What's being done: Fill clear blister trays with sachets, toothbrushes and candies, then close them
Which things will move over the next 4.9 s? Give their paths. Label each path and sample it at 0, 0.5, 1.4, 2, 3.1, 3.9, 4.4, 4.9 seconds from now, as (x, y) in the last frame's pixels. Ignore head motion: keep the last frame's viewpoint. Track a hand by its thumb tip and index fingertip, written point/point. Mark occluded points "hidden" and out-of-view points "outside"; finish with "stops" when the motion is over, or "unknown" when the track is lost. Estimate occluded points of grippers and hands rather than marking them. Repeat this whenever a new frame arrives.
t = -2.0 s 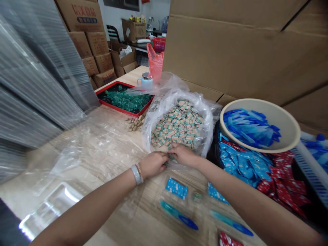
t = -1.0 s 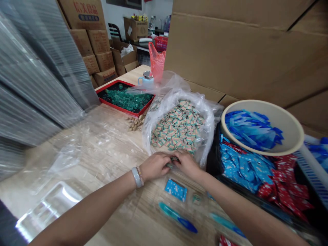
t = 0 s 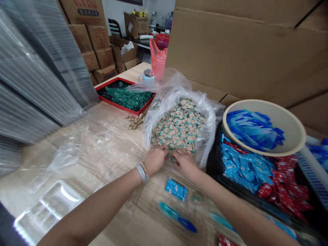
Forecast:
small beige and green sachets: (171, 159) (174, 160) (315, 242) hidden outside outside outside hidden
left hand: (168, 157)/(169, 156) (171, 157)/(172, 157) (291, 225)/(272, 213) outside outside outside unknown
right hand: (175, 162)/(172, 159) (176, 162)/(174, 161) outside unknown

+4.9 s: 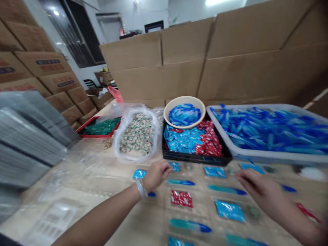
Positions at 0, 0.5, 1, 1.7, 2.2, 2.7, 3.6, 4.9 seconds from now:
left hand: (172, 169)/(171, 172) (120, 149)/(123, 149) (126, 153)/(128, 152) (129, 152)/(132, 153) (130, 153)/(133, 153) (126, 149)/(128, 150) (127, 148)/(130, 147) (124, 151)/(127, 152)
right hand: (220, 170)/(219, 173) (131, 147)/(130, 149) (131, 154)/(132, 153) (134, 156)/(133, 155) (133, 155)/(132, 155) (134, 153)/(133, 154) (134, 149)/(133, 149) (130, 150)/(128, 152)

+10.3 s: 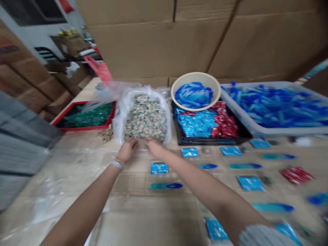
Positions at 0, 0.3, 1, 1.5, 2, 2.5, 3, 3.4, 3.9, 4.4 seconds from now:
clear blister tray with blue packet and toothbrush: (220, 232) (220, 232) (220, 232) (220, 232) (220, 232) (220, 232) (220, 232) (220, 232) (220, 232) (213, 239)
left hand: (136, 145)/(138, 143) (134, 145)/(137, 144) (134, 147)/(138, 146) (135, 148)/(138, 149) (138, 148)/(141, 147) (137, 147)/(139, 145) (135, 129)/(134, 135) (136, 103)/(154, 105) (167, 203)/(166, 164) (166, 203)/(170, 169)
right hand: (145, 146)/(143, 149) (143, 145)/(141, 147) (144, 148)/(139, 146) (144, 147)/(143, 148) (143, 148)/(142, 148) (144, 145)/(142, 142) (144, 125)/(146, 130) (144, 109)/(142, 107) (260, 203)/(248, 195) outside

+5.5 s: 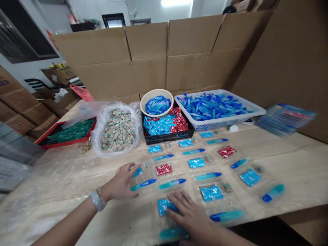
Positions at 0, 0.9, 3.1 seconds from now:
clear blister tray with blue packet and toothbrush: (142, 176) (132, 180) (132, 180)
left hand: (136, 193)/(141, 164) (108, 151)/(108, 154) (159, 158)/(158, 158)
right hand: outside/(166, 212) (180, 171)/(183, 177) (190, 143)/(187, 146)

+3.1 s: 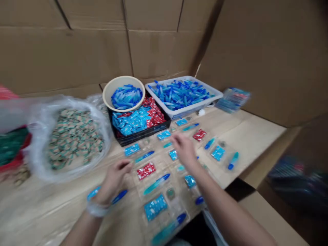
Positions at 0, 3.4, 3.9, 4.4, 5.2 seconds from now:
small beige and green sachets: hidden hidden (80, 164) (112, 143) (204, 125)
left hand: (137, 165)/(136, 164) (74, 171)/(80, 171) (81, 164)/(80, 165) unknown
right hand: (169, 140)/(166, 143) (108, 160)/(108, 162) (83, 162)/(85, 164) (114, 145)/(111, 144) (206, 127)/(204, 129)

